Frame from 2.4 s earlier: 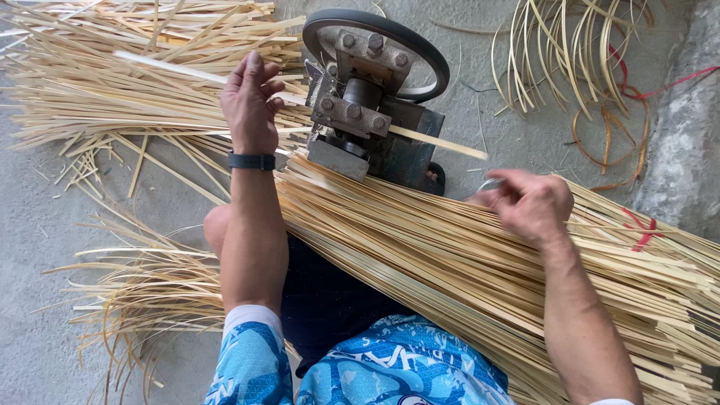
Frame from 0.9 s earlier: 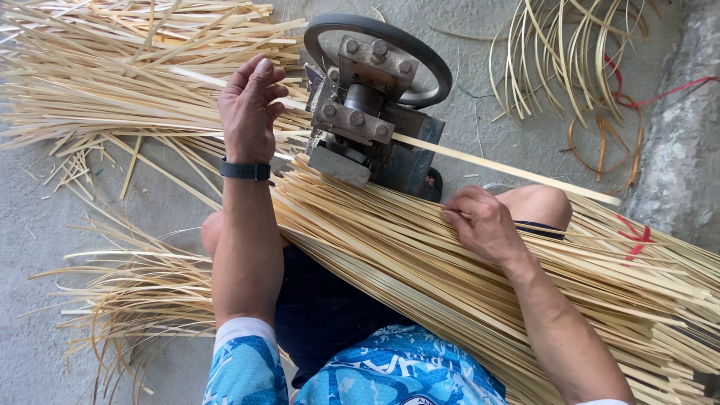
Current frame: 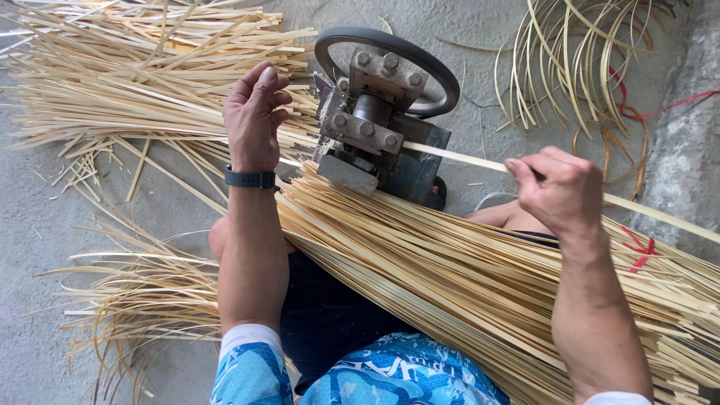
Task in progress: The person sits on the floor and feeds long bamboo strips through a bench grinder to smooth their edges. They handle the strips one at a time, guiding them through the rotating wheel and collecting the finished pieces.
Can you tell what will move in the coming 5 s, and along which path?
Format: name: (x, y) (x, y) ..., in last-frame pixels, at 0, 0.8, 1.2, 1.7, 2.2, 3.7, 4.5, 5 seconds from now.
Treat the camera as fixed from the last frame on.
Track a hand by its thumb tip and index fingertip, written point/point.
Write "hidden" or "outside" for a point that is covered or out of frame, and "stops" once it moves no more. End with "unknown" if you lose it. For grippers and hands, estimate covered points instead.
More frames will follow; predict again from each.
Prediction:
bamboo strip: (529, 173) (271, 112) hidden hidden hidden hidden hidden hidden
bamboo strip: hidden hidden hidden (519, 183) (304, 105) hidden hidden hidden
bamboo strip: hidden hidden hidden hidden hidden hidden (458, 167) (301, 105)
left hand: (267, 75)/(268, 66) (369, 160)/(380, 144) (377, 161)/(385, 145) (276, 84)/(263, 72) (282, 79)/(252, 64) (283, 79)/(260, 65) stops
right hand: (507, 163)/(513, 169) (449, 216)/(451, 213) (464, 224)/(463, 220) (484, 173)/(489, 168) (442, 226)/(445, 223) (436, 220)/(439, 219) (474, 188)/(475, 173) (446, 243)/(451, 233)

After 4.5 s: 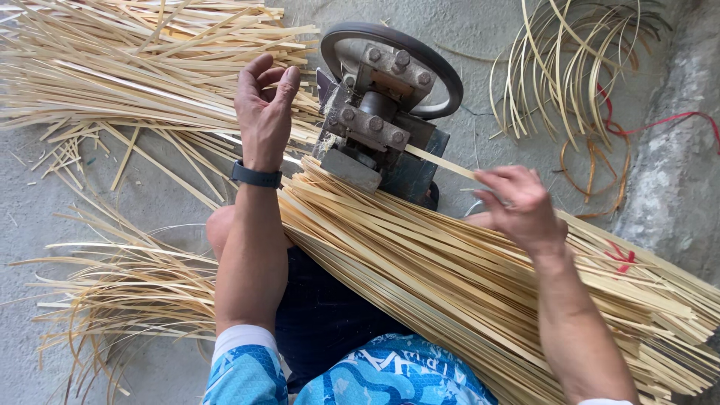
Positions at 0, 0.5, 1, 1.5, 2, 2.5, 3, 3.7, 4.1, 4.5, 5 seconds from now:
bamboo strip: (461, 171) (310, 99) hidden hidden hidden hidden hidden hidden hidden hidden hidden
bamboo strip: hidden hidden (500, 239) (560, 218) (478, 166) (478, 166) hidden hidden hidden hidden hidden
bamboo strip: hidden hidden hidden hidden hidden hidden (496, 232) (571, 221) (572, 210) (466, 172) (216, 71)
right hand: (476, 192)/(478, 178) (445, 245)/(450, 236) (477, 243)/(479, 230) (566, 225)/(571, 215) (453, 227)/(458, 214) (475, 235)/(474, 232) (503, 234)/(499, 229) (567, 224)/(570, 211) (569, 214)/(573, 209) (483, 207)/(498, 173) (525, 237)/(525, 225)

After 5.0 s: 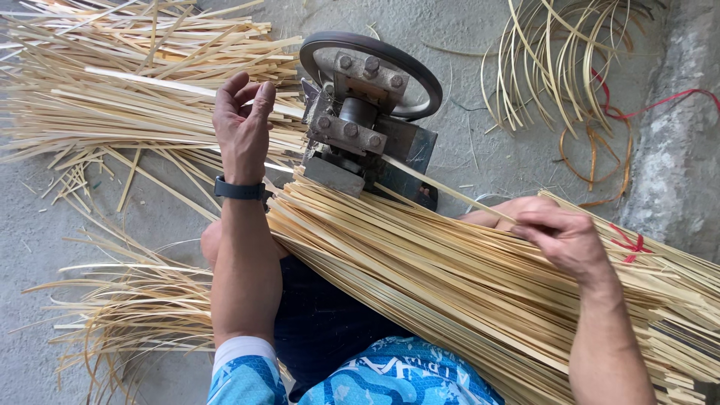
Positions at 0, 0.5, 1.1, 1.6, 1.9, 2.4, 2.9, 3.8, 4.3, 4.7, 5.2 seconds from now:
bamboo strip: (518, 223) (449, 171) (208, 72) (177, 79) hidden hidden hidden hidden hidden hidden hidden
bamboo strip: hidden hidden hidden (483, 215) (532, 200) (305, 115) (263, 113) (70, 203) hidden hidden hidden
bamboo strip: hidden hidden hidden hidden hidden hidden hidden (494, 184) (395, 143) (196, 77) hidden
left hand: (268, 87)/(247, 76) (268, 89)/(248, 76) (263, 82)/(277, 79) (192, 81)/(213, 67) (233, 79)/(245, 81) (255, 80)/(288, 79) (218, 74)/(240, 74) (18, 231)/(16, 212) (186, 92)/(205, 94) (239, 72)/(254, 69) (196, 81)/(210, 87)
right hand: (516, 232)/(515, 219) (460, 187)/(459, 173) (450, 225)/(450, 219) (480, 215)/(478, 210) (463, 181)/(462, 176) (470, 184)/(470, 171) (449, 231)/(450, 226) (499, 185)/(497, 179) (502, 177)/(501, 171) (463, 236)/(462, 230) (555, 226)/(556, 217)

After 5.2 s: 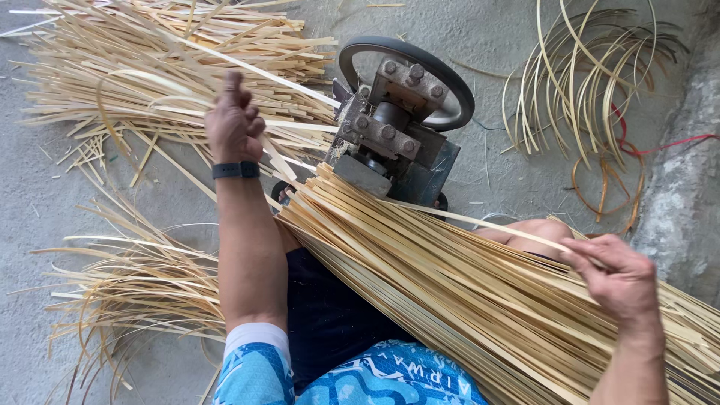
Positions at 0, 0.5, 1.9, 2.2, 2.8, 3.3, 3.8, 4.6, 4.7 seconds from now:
bamboo strip: (557, 246) (557, 226) hidden hidden hidden hidden hidden hidden hidden
handful of bamboo strips: (214, 107) (206, 65) (180, 85) (186, 83) (273, 100) (185, 71) (189, 80) (218, 80) (220, 79)
bamboo strip: hidden hidden (560, 225) (479, 187) (320, 115) hidden hidden hidden hidden
bamboo strip: hidden hidden hidden hidden hidden hidden (511, 256) (493, 191) (439, 163)
left hand: (227, 72)/(239, 79) (235, 58)/(242, 69) (183, 74)/(194, 62) (194, 69)/(203, 65) (298, 91)/(303, 100) (182, 59)/(198, 46) (192, 58)/(212, 48) (232, 58)/(246, 74) (233, 58)/(246, 73)
right hand: (565, 255)/(566, 246) (567, 235)/(576, 228) (565, 231)/(569, 227) (484, 192)/(484, 183) (516, 232)/(520, 224) (488, 243)/(489, 237) (510, 260)/(510, 247) (496, 218)/(505, 205) (477, 231)/(482, 221)

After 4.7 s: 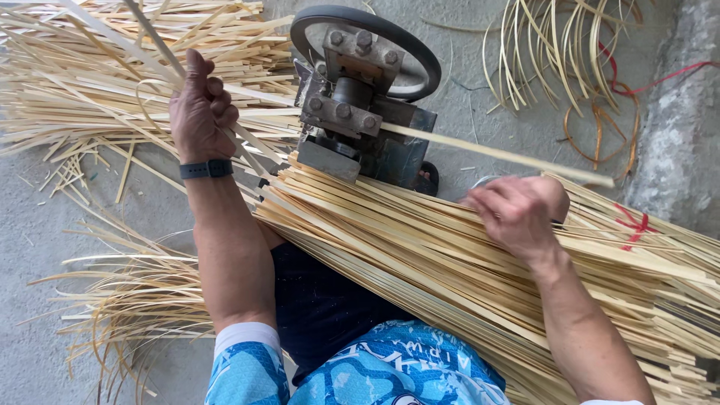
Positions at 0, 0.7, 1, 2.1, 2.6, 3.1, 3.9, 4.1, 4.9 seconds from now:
bamboo strip: hidden (564, 219) (576, 191) hidden hidden hidden hidden hidden hidden
bamboo strip: hidden hidden hidden (493, 211) (578, 194) (481, 162) hidden hidden hidden
bamboo strip: hidden hidden hidden hidden hidden hidden (489, 161) (448, 157) hidden
left hand: (188, 55)/(207, 69) (189, 54)/(207, 67) (194, 52)/(209, 66) (194, 51)/(207, 66) (197, 52)/(203, 72) (200, 55)/(205, 72) (210, 54)/(215, 70) (215, 56)/(221, 71) (209, 53)/(215, 64)
right hand: (469, 201)/(473, 190) (576, 220)/(575, 211) (588, 199)/(591, 192) (485, 210)/(480, 196) (584, 187)/(585, 190) (490, 161)/(492, 156) (491, 160)/(493, 158) (447, 166)/(449, 155) (461, 217)/(462, 211)

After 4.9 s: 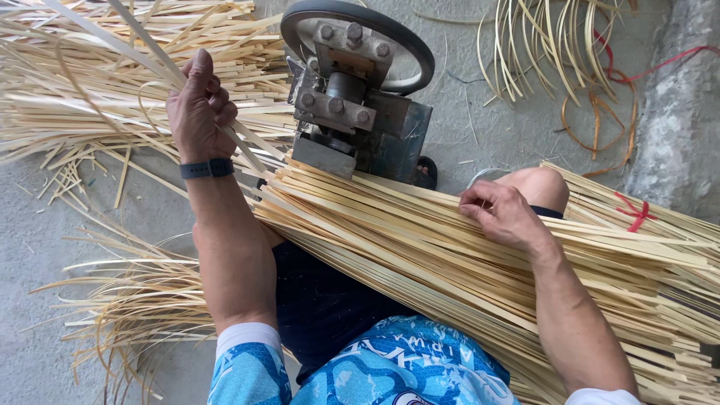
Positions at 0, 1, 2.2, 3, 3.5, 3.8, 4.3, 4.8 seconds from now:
handful of bamboo strips: (180, 79) (178, 81) (176, 81) (192, 92) (221, 93) (172, 89) (166, 221) (127, 344)
bamboo strip: hidden (570, 175) (280, 89) hidden hidden hidden hidden hidden
bamboo strip: hidden hidden (522, 188) (461, 154) hidden hidden hidden hidden
left hand: (198, 54)/(204, 65) (200, 57)/(205, 62) (195, 57)/(201, 63) (217, 66)/(226, 80) (250, 83)/(262, 85) (190, 78)/(204, 76) (226, 229)/(242, 219) (157, 338)/(183, 322)
right hand: (459, 212)/(460, 206) (569, 174)/(578, 174) (521, 182)/(521, 181) (463, 155)/(466, 150) (490, 168)/(493, 161) (489, 192)/(489, 185) (307, 232)/(275, 203) (570, 50)/(557, 67)

